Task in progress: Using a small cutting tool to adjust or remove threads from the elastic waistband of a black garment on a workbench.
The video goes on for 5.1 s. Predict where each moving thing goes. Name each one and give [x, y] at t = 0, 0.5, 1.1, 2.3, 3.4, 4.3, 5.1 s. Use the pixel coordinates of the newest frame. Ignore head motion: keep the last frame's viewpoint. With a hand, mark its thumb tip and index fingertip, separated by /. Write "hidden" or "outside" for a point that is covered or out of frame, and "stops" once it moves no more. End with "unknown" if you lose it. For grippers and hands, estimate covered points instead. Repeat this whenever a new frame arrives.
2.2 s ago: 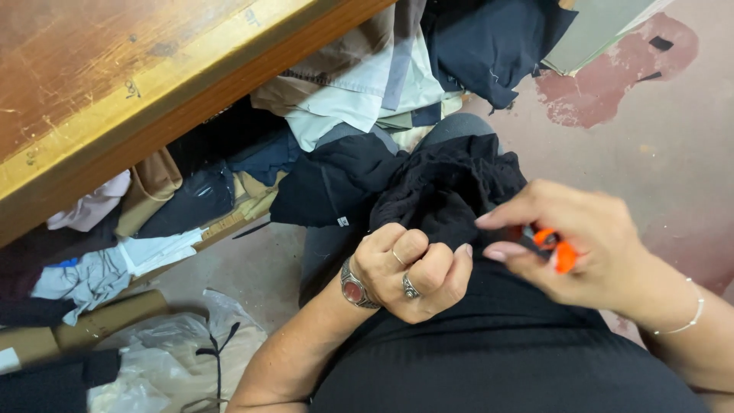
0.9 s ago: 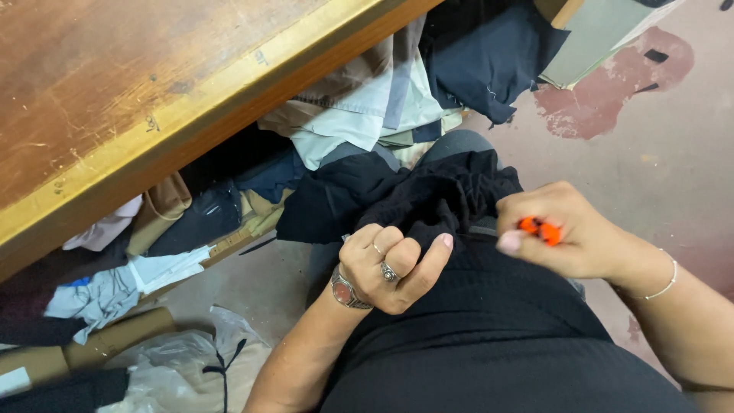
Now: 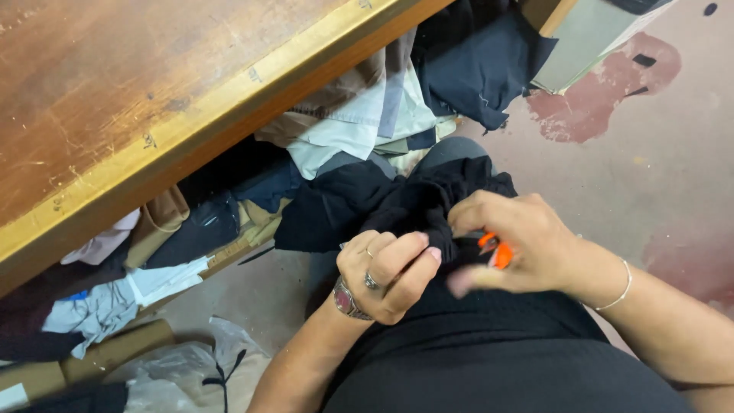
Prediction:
black garment with elastic waistband: [434, 204] [427, 216] [430, 205] [430, 211] [436, 208] [450, 205] [430, 219]
orange thread snips: [497, 249] [525, 253] [504, 246] [515, 192] [544, 187] [566, 178] [531, 276]
left hand: [420, 256]/[434, 250] [425, 257]/[440, 260] [421, 244]/[426, 262] [425, 252]/[427, 241] [408, 252]/[392, 258] [416, 233]/[412, 216] [439, 274]/[440, 283]
right hand: [456, 298]/[461, 233] [472, 255]/[493, 243] [464, 249]/[470, 251] [470, 205]/[476, 204] [558, 186]/[525, 173] [512, 191]/[522, 183] [480, 246]/[469, 241]

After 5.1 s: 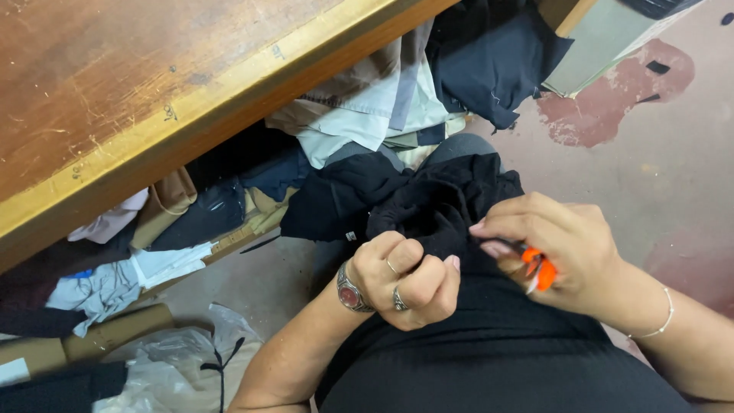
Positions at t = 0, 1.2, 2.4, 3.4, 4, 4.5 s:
black garment with elastic waistband: [442, 206] [429, 211] [437, 201] [437, 188] [431, 195] [446, 195]
orange thread snips: [539, 267] [530, 174] [531, 238] [501, 235] [488, 214] [531, 203]
left hand: [447, 261]/[448, 270] [411, 254]/[421, 259] [413, 246]/[426, 256] [429, 221]/[424, 241] [390, 171]/[416, 172] [441, 213]/[426, 223]
right hand: [489, 236]/[478, 231] [533, 181]/[532, 163] [474, 242]/[497, 239] [478, 226]/[476, 226] [450, 227]/[444, 202] [493, 194]/[497, 200]

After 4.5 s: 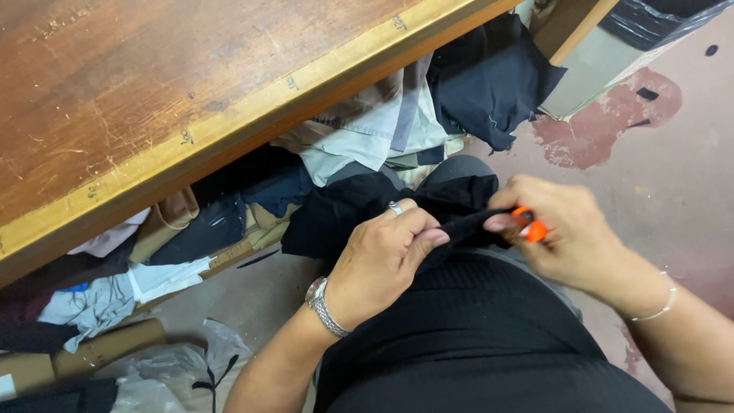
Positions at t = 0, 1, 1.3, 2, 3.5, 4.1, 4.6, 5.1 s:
black garment with elastic waistband: [447, 216] [443, 211] [446, 209] [459, 216] [449, 196] [447, 204] [450, 208] [471, 213]
orange thread snips: [530, 225] [537, 254] [499, 245] [528, 200] [517, 228] [515, 239] [524, 208] [571, 196]
left hand: [443, 233]/[428, 243] [439, 221]/[432, 248] [443, 220]/[432, 250] [437, 218]/[418, 252] [485, 234]/[473, 215] [455, 224]/[446, 241] [456, 249]/[459, 244] [458, 237]/[455, 232]
right hand: [493, 215]/[497, 221] [485, 239]/[483, 236] [490, 230]/[468, 235] [538, 209]/[512, 190] [481, 228]/[479, 238] [473, 239]/[476, 250] [487, 221]/[480, 213] [552, 194]/[517, 160]

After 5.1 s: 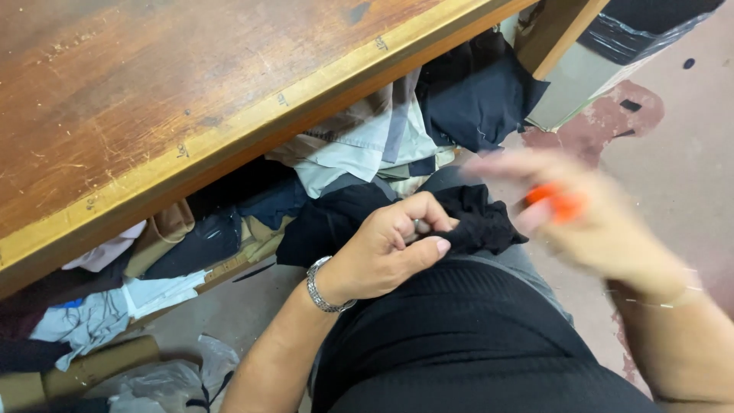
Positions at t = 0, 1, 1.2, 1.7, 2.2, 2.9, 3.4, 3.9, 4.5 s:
black garment with elastic waistband: [459, 220] [469, 219] [471, 219] [454, 223] [441, 226] [432, 226] [436, 223] stops
orange thread snips: [554, 203] [619, 175] [592, 187] [595, 236] [562, 244] [499, 264] [498, 263] [497, 261] [490, 247]
left hand: [446, 243]/[444, 239] [426, 234]/[415, 210] [449, 237]/[454, 203] [443, 257]/[444, 259] [449, 259]/[456, 256] [464, 256]/[451, 264] [469, 257]/[454, 264] [468, 260]/[458, 265] [469, 263]/[462, 264]
right hand: [535, 202]/[503, 170] [557, 195]/[563, 189] [533, 205]/[539, 210] [556, 191]/[560, 204] [531, 216]/[531, 220] [489, 277]/[479, 231] [488, 275]/[480, 231] [487, 273]/[481, 230] [489, 264]/[477, 229]

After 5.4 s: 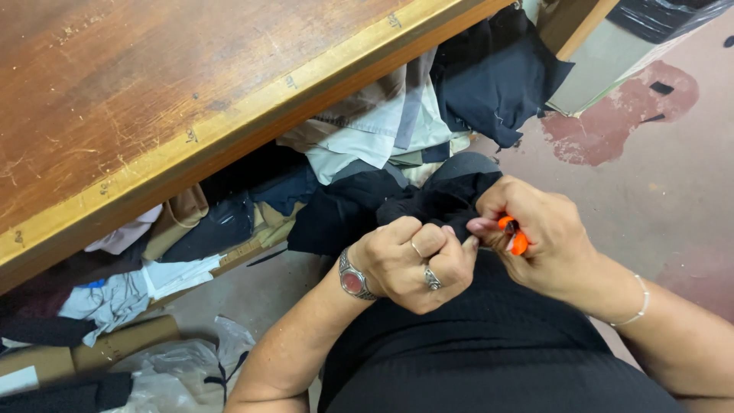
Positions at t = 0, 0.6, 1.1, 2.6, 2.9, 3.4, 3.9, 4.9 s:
black garment with elastic waistband: [436, 206] [439, 211] [467, 212] [462, 211] [470, 214] [461, 209] [434, 216] [428, 218]
orange thread snips: [513, 234] [547, 192] [593, 201] [562, 144] [530, 201] [569, 180] [537, 244] [513, 227]
left hand: [477, 242]/[462, 249] [453, 249]/[451, 251] [411, 209]/[420, 202] [432, 215]/[452, 220] [469, 235]/[455, 238] [435, 224]/[424, 237] [449, 249]/[447, 255] [436, 269]/[439, 272]
right hand: [475, 218]/[492, 224] [509, 192]/[507, 184] [569, 170]/[562, 182] [568, 163]/[556, 143] [504, 211]/[469, 182] [516, 190]/[525, 194] [492, 245]/[498, 232] [513, 221]/[499, 204]

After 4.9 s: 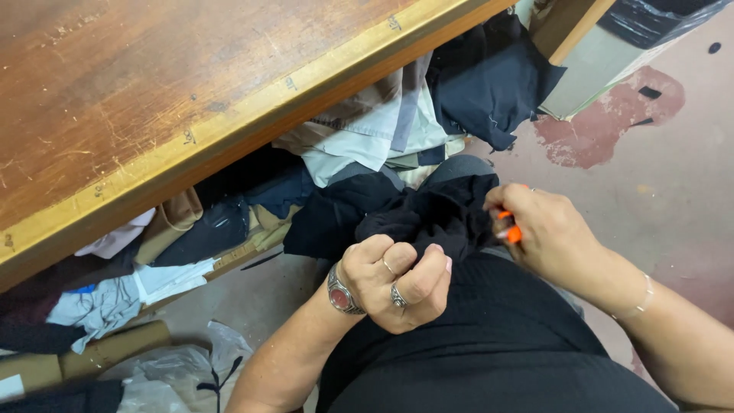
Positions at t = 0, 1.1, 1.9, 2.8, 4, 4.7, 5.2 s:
black garment with elastic waistband: [427, 218] [428, 215] [431, 221] [447, 213] [455, 213] [449, 206] [437, 200]
orange thread snips: [509, 227] [562, 202] [499, 228] [536, 199] [578, 144] [556, 225] [533, 247]
left hand: [435, 269]/[438, 272] [458, 259]/[450, 270] [404, 197]/[418, 190] [433, 209]/[407, 245] [432, 210]/[405, 247] [439, 216]/[432, 244] [445, 220]/[460, 230]
right hand: [509, 222]/[495, 205] [516, 206]/[511, 208] [465, 240]/[458, 233] [485, 192]/[481, 186] [551, 132]/[544, 146] [496, 220]/[506, 228] [471, 244]/[484, 243]

